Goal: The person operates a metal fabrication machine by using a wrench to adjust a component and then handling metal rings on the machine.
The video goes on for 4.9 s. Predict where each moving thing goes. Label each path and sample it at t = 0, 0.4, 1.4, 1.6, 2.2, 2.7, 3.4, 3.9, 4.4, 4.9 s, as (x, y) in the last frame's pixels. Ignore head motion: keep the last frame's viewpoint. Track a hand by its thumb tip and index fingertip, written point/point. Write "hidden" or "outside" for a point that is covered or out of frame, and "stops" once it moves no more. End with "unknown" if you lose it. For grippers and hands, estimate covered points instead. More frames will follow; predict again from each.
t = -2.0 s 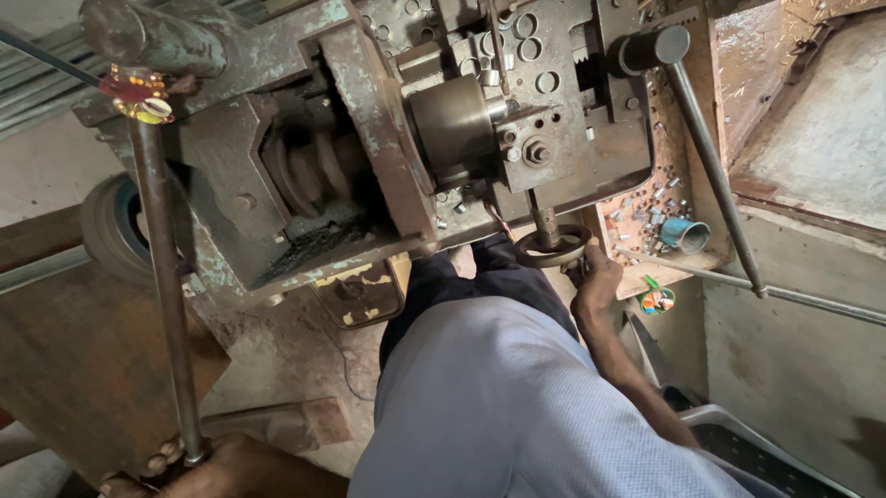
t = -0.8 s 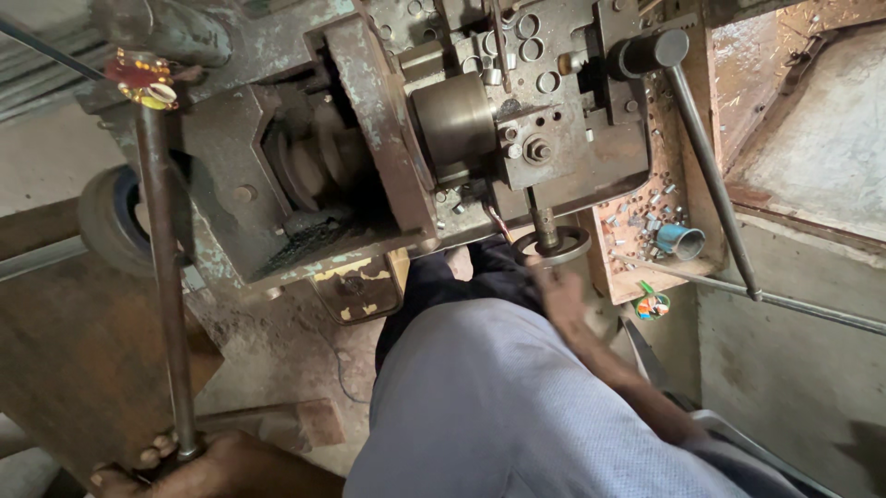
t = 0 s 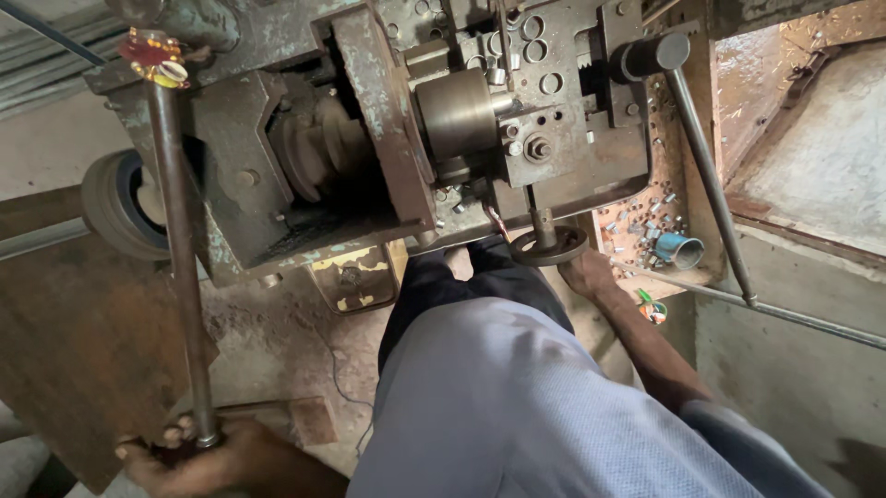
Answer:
left hand: (159, 434)/(123, 443) (131, 458)/(106, 448) (89, 471)/(99, 438) (91, 471)/(100, 438) (101, 467)/(98, 442) (99, 470)/(97, 444) (89, 469)/(87, 438) (87, 470)/(88, 446) (89, 475)/(85, 445) (89, 475)/(91, 440)
right hand: (554, 255)/(553, 240) (519, 261)/(526, 260) (604, 239)/(568, 260) (611, 235)/(572, 250) (608, 236)/(577, 269) (570, 265)/(564, 270) (530, 276)/(526, 276) (549, 259)/(542, 274) (611, 230)/(578, 262) (598, 236)/(572, 273)

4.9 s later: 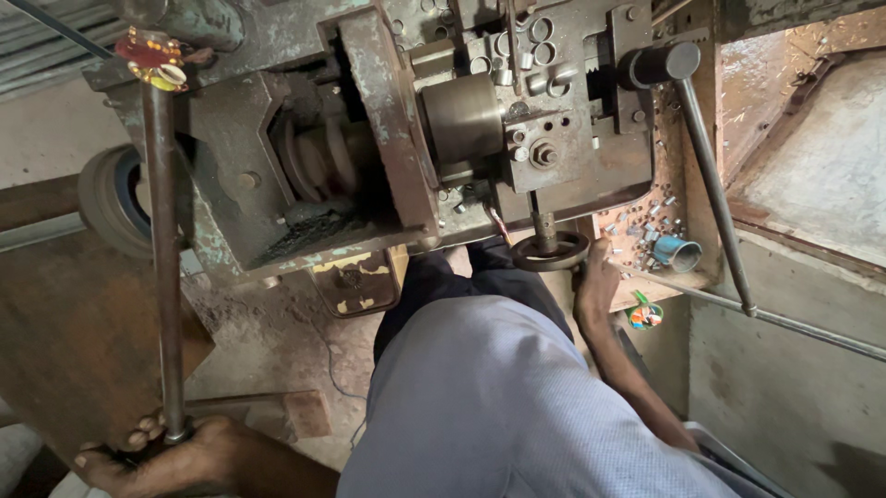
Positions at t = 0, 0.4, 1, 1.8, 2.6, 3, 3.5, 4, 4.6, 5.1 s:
left hand: (85, 471)/(88, 435) (82, 468)/(76, 438) (166, 439)/(105, 455) (83, 473)/(79, 440) (82, 470)/(83, 441) (119, 456)/(87, 445) (140, 448)/(104, 452) (95, 472)/(85, 444) (100, 478)/(92, 441) (127, 443)/(90, 444)
right hand: (600, 242)/(573, 278) (542, 254)/(541, 253) (521, 262)/(530, 254) (581, 248)/(558, 251) (610, 234)/(580, 265) (512, 261)/(522, 264) (525, 263)/(525, 264) (560, 274)/(552, 276) (606, 246)/(573, 262) (618, 238)/(590, 273)

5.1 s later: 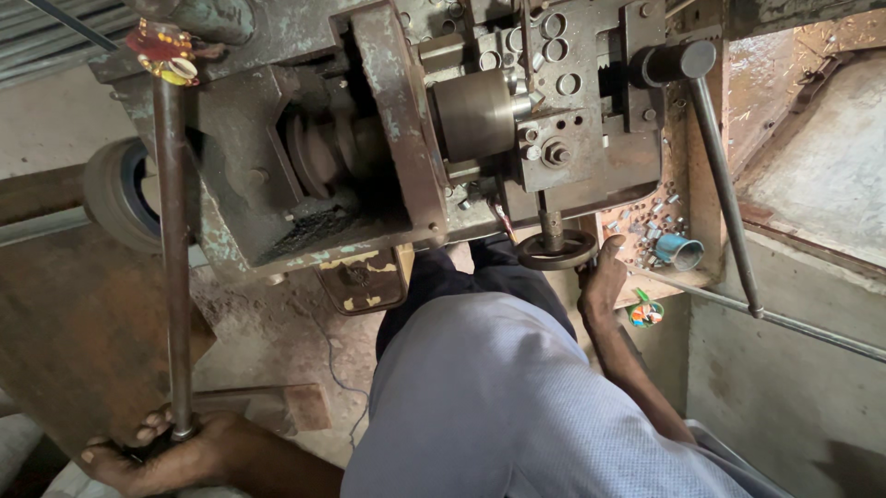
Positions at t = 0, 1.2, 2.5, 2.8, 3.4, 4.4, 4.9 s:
left hand: (131, 438)/(94, 440) (163, 434)/(125, 447) (109, 460)/(88, 439) (101, 465)/(95, 434) (86, 463)/(99, 436) (119, 458)/(92, 442) (127, 436)/(86, 447)
right hand: (624, 238)/(595, 272) (543, 256)/(542, 246) (618, 239)/(586, 269) (619, 236)/(590, 272) (553, 253)/(553, 243) (560, 260)/(561, 246) (610, 241)/(574, 259)

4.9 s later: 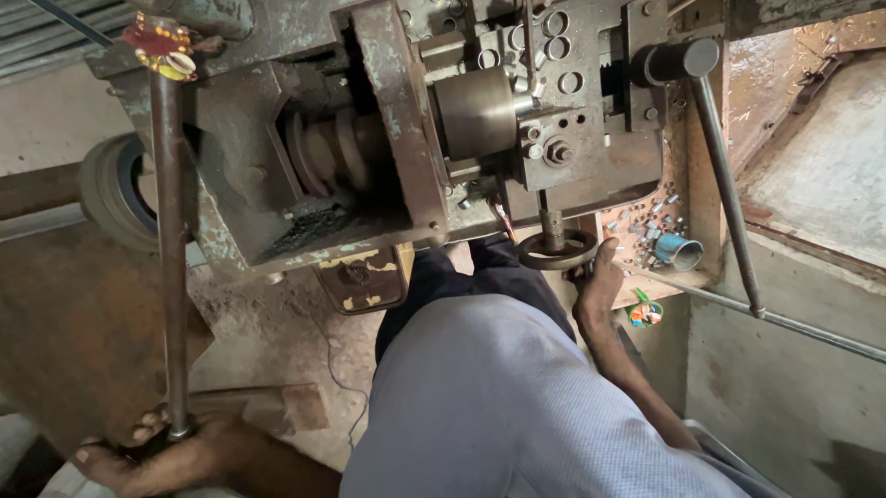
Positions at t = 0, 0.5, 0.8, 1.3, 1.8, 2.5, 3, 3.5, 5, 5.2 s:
left hand: (129, 436)/(88, 446) (88, 471)/(85, 440) (122, 442)/(88, 445) (116, 447)/(91, 442) (138, 434)/(99, 447) (85, 474)/(76, 445) (125, 433)/(86, 440) (108, 475)/(97, 438) (91, 475)/(90, 438) (88, 469)/(88, 438)
right hand: (612, 241)/(575, 258) (624, 237)/(595, 272) (596, 242)/(572, 275) (570, 264)/(568, 275) (532, 267)/(529, 254) (587, 249)/(565, 257) (618, 237)/(587, 266) (601, 239)/(574, 258) (530, 273)/(530, 279) (595, 246)/(569, 262)

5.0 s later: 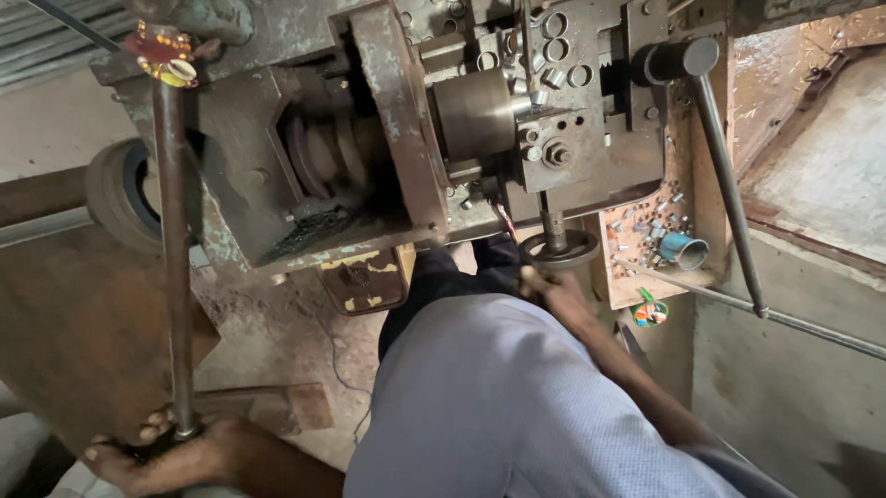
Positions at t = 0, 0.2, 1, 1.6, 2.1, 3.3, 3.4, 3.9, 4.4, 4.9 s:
left hand: (98, 471)/(97, 435) (95, 465)/(95, 435) (114, 470)/(98, 437) (96, 466)/(96, 435) (125, 458)/(103, 437) (96, 470)/(99, 435) (103, 467)/(104, 437) (99, 459)/(109, 434) (145, 452)/(116, 448) (126, 442)/(98, 436)
right hand: (534, 271)/(534, 277) (599, 244)/(573, 260) (625, 233)/(589, 265) (558, 277)/(556, 289) (526, 270)/(533, 271) (626, 235)/(590, 267) (626, 234)/(593, 268) (521, 259)/(528, 248) (538, 265)/(544, 254) (573, 263)/(565, 257)

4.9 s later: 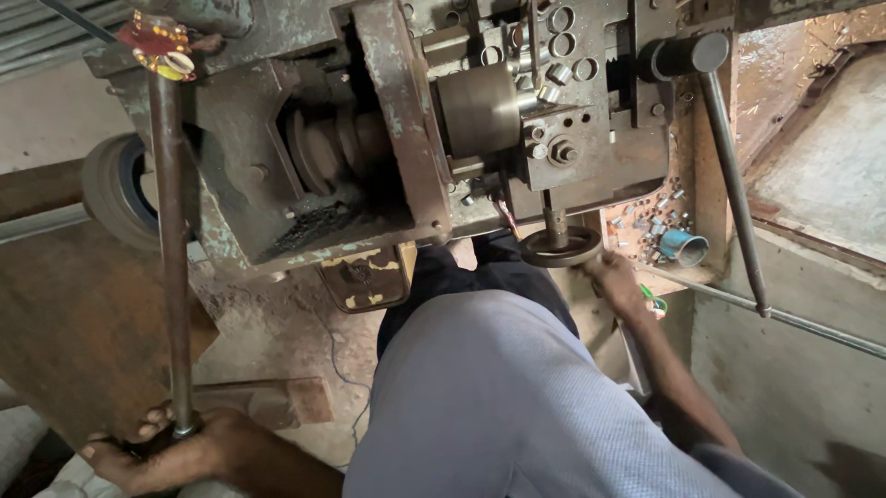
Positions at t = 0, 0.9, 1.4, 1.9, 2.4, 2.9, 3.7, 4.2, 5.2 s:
left hand: (124, 443)/(95, 436) (105, 450)/(99, 424) (101, 448)/(99, 426) (96, 461)/(102, 431) (161, 426)/(113, 452) (116, 460)/(92, 444) (91, 472)/(115, 447) (96, 468)/(113, 434) (93, 468)/(102, 440)
right hand: (574, 263)/(566, 256) (628, 240)/(591, 259) (626, 234)/(596, 270) (576, 260)/(575, 262) (548, 255)/(539, 246) (549, 269)/(542, 249) (630, 236)/(602, 275) (551, 258)/(545, 271) (546, 275)/(544, 273)

